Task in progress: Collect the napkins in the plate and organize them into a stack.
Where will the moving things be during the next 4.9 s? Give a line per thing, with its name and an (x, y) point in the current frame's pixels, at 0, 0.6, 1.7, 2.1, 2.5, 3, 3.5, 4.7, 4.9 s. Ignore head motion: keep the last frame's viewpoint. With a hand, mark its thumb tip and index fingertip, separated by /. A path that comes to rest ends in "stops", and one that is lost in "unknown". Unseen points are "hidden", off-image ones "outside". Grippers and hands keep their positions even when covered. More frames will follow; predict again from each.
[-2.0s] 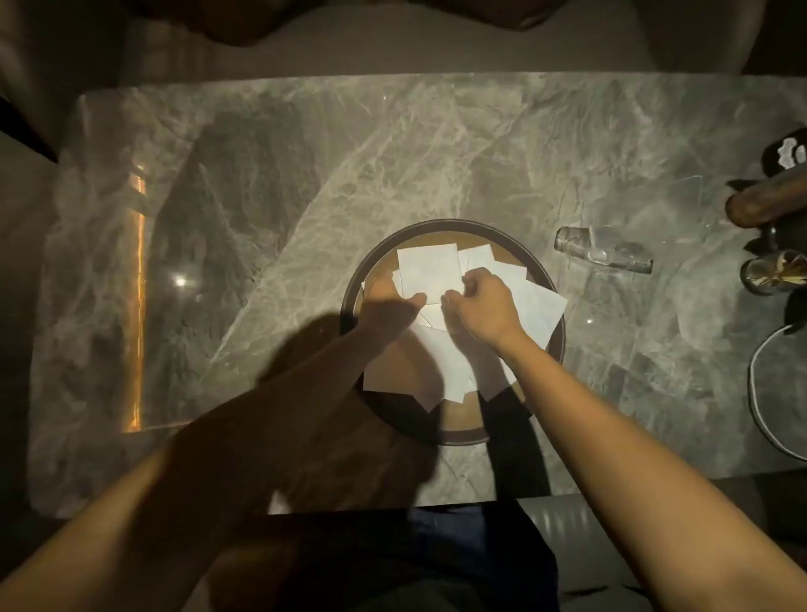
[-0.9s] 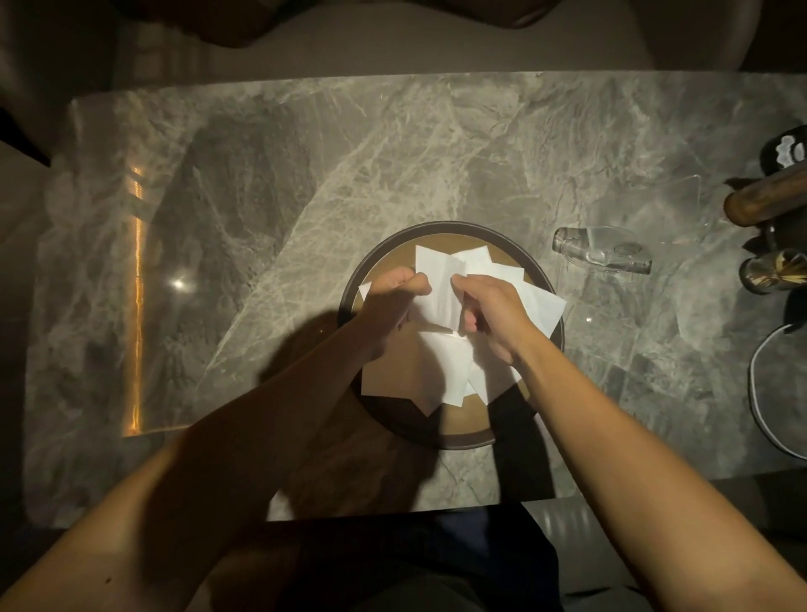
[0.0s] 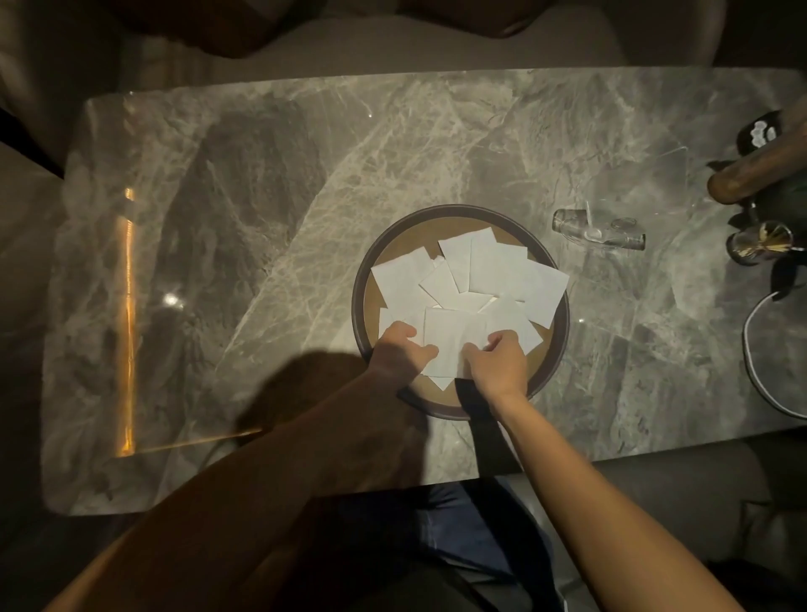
stack of white napkins: (451, 342) (431, 357) (429, 338) (468, 301) (501, 268) (500, 269) (469, 257) (505, 263) (508, 303)
left hand: (431, 345)/(410, 328) (411, 352)/(395, 367) (414, 325)/(402, 336) (479, 316)/(466, 301) (486, 266)/(485, 277) (492, 260)/(476, 263) (464, 259)/(446, 264) (512, 266)/(507, 253) (521, 300)/(495, 289)
right hand: (472, 345)/(490, 341) (449, 352)/(455, 358) (448, 324)/(454, 332) (488, 297)/(496, 305) (520, 274)/(522, 275) (508, 271)/(516, 273) (493, 258)/(501, 259) (518, 255)/(523, 261) (517, 299)/(522, 300)

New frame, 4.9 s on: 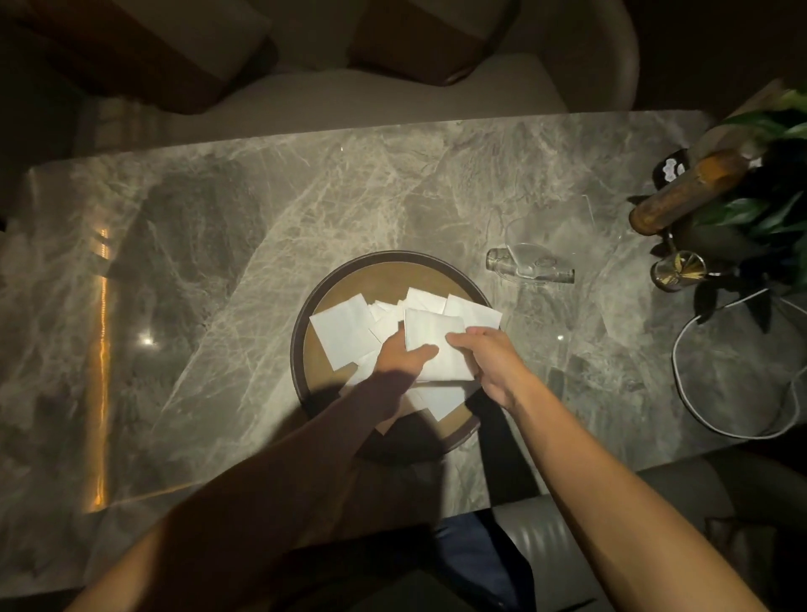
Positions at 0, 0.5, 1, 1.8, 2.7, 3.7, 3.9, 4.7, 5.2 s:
stack of white napkins: (438, 344) (439, 387) (414, 346) (425, 342) (444, 380) (474, 332) (469, 331) (457, 336) (443, 368)
left hand: (445, 342)/(427, 331) (435, 385)/(425, 374) (415, 358)/(398, 353) (420, 341)/(412, 338) (448, 393)/(436, 399) (466, 328)/(448, 314) (462, 327)/(445, 307) (456, 346)/(453, 335) (445, 377)/(437, 343)
right hand: (446, 340)/(451, 340) (454, 387)/(449, 379) (443, 337)/(442, 327) (439, 330)/(445, 326) (460, 384)/(470, 367) (481, 352)/(482, 345) (477, 346)/(481, 339) (459, 361)/(467, 331) (445, 385)/(452, 361)

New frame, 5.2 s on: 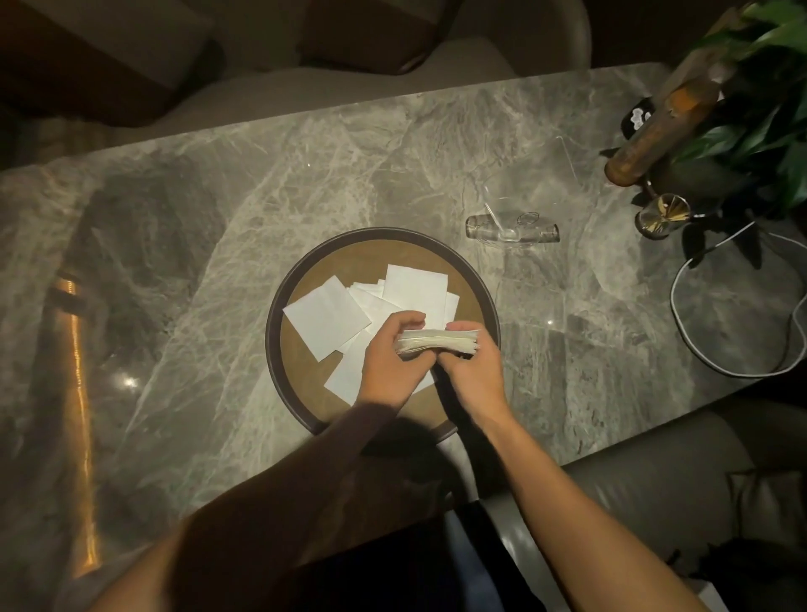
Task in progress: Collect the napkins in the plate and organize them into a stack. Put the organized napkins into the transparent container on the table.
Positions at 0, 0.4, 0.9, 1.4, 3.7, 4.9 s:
stack of white napkins: (436, 342) (436, 339) (432, 337) (432, 338) (459, 283) (555, 154)
left hand: (439, 350)/(426, 316) (438, 346)/(422, 311) (434, 343)/(419, 315) (415, 316)/(412, 313) (455, 270)/(450, 263) (530, 151)/(530, 139)
right hand: (441, 362)/(445, 334) (441, 356)/(446, 328) (436, 355)/(436, 331) (439, 358)/(438, 333) (472, 273)/(470, 274) (579, 166)/(576, 156)

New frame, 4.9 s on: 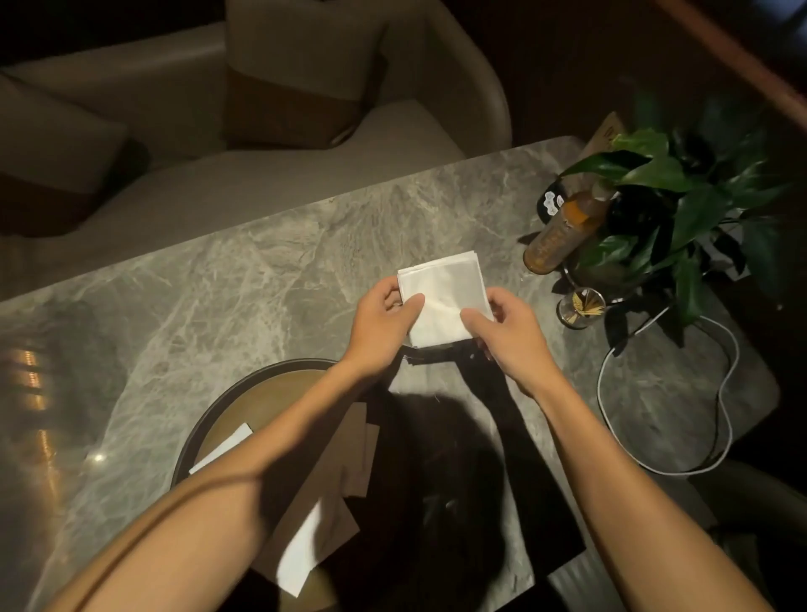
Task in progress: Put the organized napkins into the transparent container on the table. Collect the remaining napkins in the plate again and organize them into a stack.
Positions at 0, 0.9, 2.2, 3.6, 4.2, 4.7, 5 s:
stack of white napkins: (444, 299) (436, 305) (441, 321) (437, 327) stops
stack of white napkins: (315, 517) (315, 517) (315, 517) (302, 512) (300, 533) (308, 531) (309, 524)
left hand: (418, 299)/(419, 283) (413, 315)/(413, 314) (408, 316)/(411, 325) (271, 493)/(264, 469) (276, 540)/(252, 513) (274, 508)/(272, 508) (278, 510)/(276, 508)
right hand: (469, 310)/(466, 298) (472, 312)/(464, 306) (473, 316)/(473, 316) (314, 485)/(333, 457) (314, 514)/(313, 510) (307, 556)/(315, 546) (307, 536)/(308, 540)

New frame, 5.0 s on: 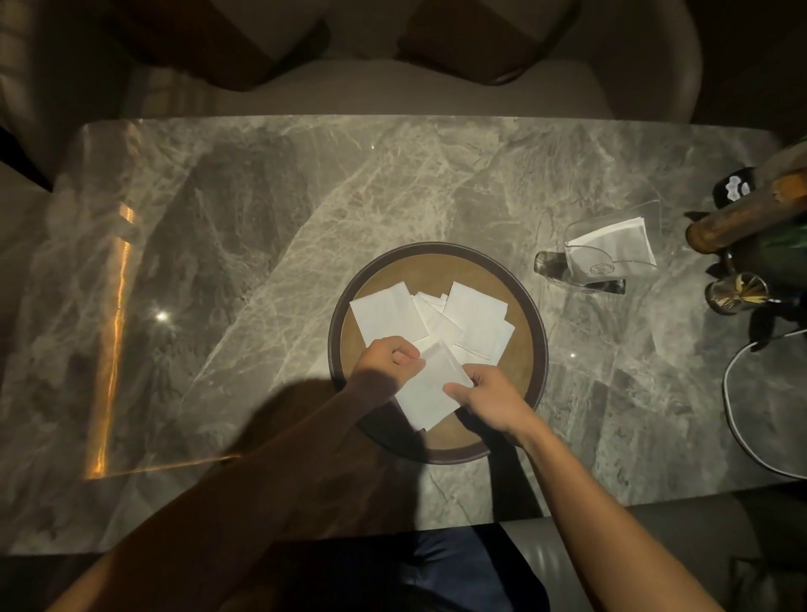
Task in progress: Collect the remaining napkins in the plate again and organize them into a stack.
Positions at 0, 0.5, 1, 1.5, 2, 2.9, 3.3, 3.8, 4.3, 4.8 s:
stack of white napkins: (431, 384) (409, 326) (381, 316) (399, 326) (414, 341) (474, 339) (476, 363) (484, 318) (491, 320) (460, 369)
left hand: (422, 356)/(417, 356) (386, 325)/(383, 344) (377, 322)/(363, 324) (406, 379)/(396, 353) (416, 356)/(402, 357) (455, 330)/(451, 328) (475, 341)/(469, 340) (467, 315)/(454, 301) (476, 315)/(464, 321) (447, 358)/(441, 356)
right hand: (445, 384)/(441, 389) (428, 328)/(427, 339) (403, 321)/(417, 317) (417, 326)/(429, 324) (434, 331)/(441, 316) (486, 349)/(480, 338) (488, 358)/(483, 370) (493, 331)/(492, 325) (492, 338)/(496, 320) (469, 358)/(468, 352)

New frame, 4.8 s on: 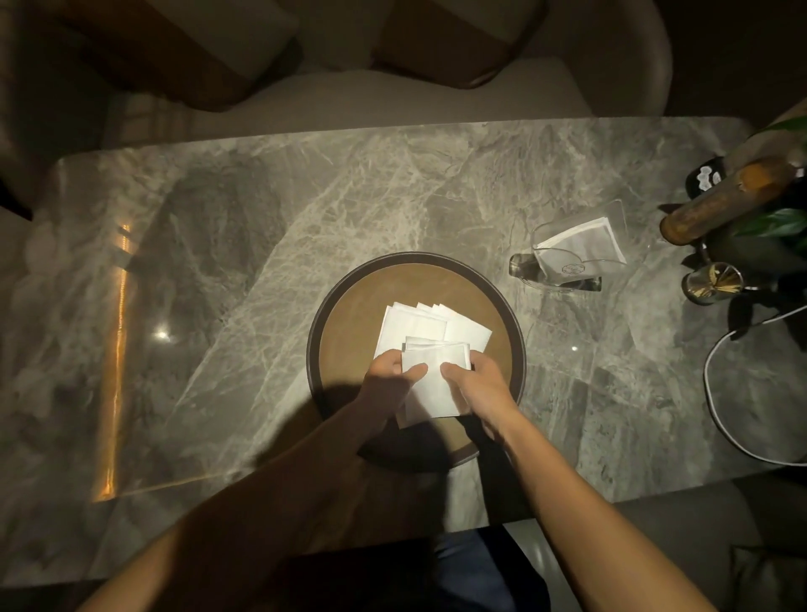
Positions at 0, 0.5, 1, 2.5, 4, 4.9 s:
stack of white napkins: (435, 377) (417, 400) (420, 401) (437, 357) (420, 354) (413, 349)
left hand: (424, 366)/(419, 364) (403, 402)/(391, 410) (413, 400)/(401, 389) (434, 366)/(430, 344) (406, 341)/(400, 328) (392, 335)/(387, 344)
right hand: (447, 365)/(445, 359) (433, 386)/(448, 376) (427, 389)/(437, 380) (443, 372)/(440, 351) (430, 358)/(431, 351) (421, 355)/(430, 355)

